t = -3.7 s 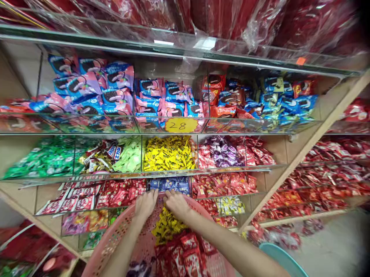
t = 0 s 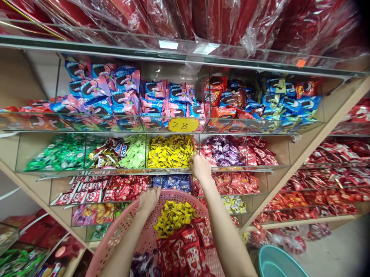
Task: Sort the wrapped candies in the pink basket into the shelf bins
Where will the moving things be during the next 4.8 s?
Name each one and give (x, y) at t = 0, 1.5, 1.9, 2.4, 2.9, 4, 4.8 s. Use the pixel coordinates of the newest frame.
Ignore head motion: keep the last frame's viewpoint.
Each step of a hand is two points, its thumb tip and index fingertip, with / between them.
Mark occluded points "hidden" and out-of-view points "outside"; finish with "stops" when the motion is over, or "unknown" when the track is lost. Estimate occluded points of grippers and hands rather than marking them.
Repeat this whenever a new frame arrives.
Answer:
pink plastic basket: (161, 249) (158, 250) (160, 248) (161, 250) (158, 258) (159, 250) (160, 252)
right hand: (194, 162)/(191, 163) (179, 193)/(179, 192) (172, 178)/(171, 181) (169, 158)/(169, 160) (172, 163)/(172, 164) (179, 190)/(180, 194) (180, 169)/(187, 163)

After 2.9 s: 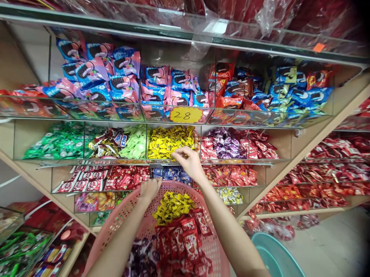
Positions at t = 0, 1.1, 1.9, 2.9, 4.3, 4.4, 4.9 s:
right hand: (173, 154)/(173, 155) (179, 180)/(180, 184) (181, 160)/(188, 154) (160, 197)/(167, 209) (175, 159)/(180, 162) (175, 159)/(179, 162) (179, 168)/(177, 163)

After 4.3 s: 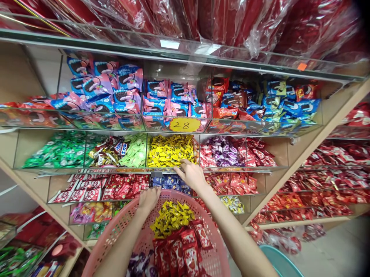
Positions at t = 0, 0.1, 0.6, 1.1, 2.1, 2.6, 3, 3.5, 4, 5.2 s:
pink plastic basket: (158, 249) (157, 249) (157, 254) (157, 255) (157, 256) (158, 253) (158, 252) (157, 258) (157, 258) (157, 255)
right hand: (175, 167)/(179, 170) (175, 167)/(179, 170) (179, 177)/(177, 171) (170, 207)/(181, 219) (168, 211)/(180, 223) (179, 165)/(178, 167) (172, 165)/(175, 164) (177, 178)/(176, 169) (176, 201)/(179, 216) (183, 181)/(180, 182)

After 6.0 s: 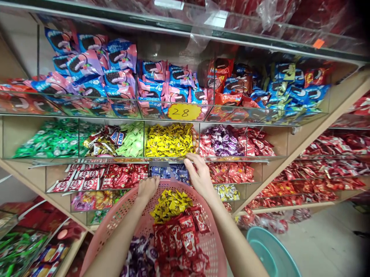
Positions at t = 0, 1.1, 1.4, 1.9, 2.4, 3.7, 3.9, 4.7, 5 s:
pink plastic basket: (157, 241) (155, 240) (157, 236) (158, 232) (158, 237) (158, 242) (158, 242) (158, 239) (158, 238)

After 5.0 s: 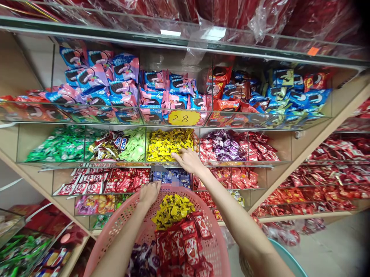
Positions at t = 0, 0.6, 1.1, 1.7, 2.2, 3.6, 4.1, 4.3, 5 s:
right hand: (172, 155)/(179, 162) (172, 156)/(179, 160) (172, 157)/(177, 158) (179, 174)/(174, 170) (189, 180)/(184, 177) (187, 178)/(186, 176) (189, 200)/(185, 193) (190, 200)/(184, 190) (181, 184)/(179, 179)

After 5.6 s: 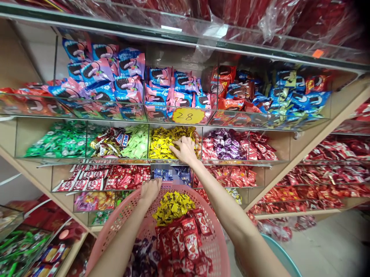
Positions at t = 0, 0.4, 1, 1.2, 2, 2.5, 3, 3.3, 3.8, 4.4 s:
yellow wrapped candy: hidden hidden (167, 197) (168, 196) (168, 196) (179, 150) hidden hidden hidden hidden
right hand: (171, 147)/(172, 145) (173, 147)/(175, 149) (167, 195)/(170, 197) (169, 196)/(170, 198) (168, 197)/(171, 198) (175, 154)/(178, 153) (176, 153)/(177, 148) (175, 157)/(174, 148) (173, 187)/(173, 186) (168, 172)/(172, 178)

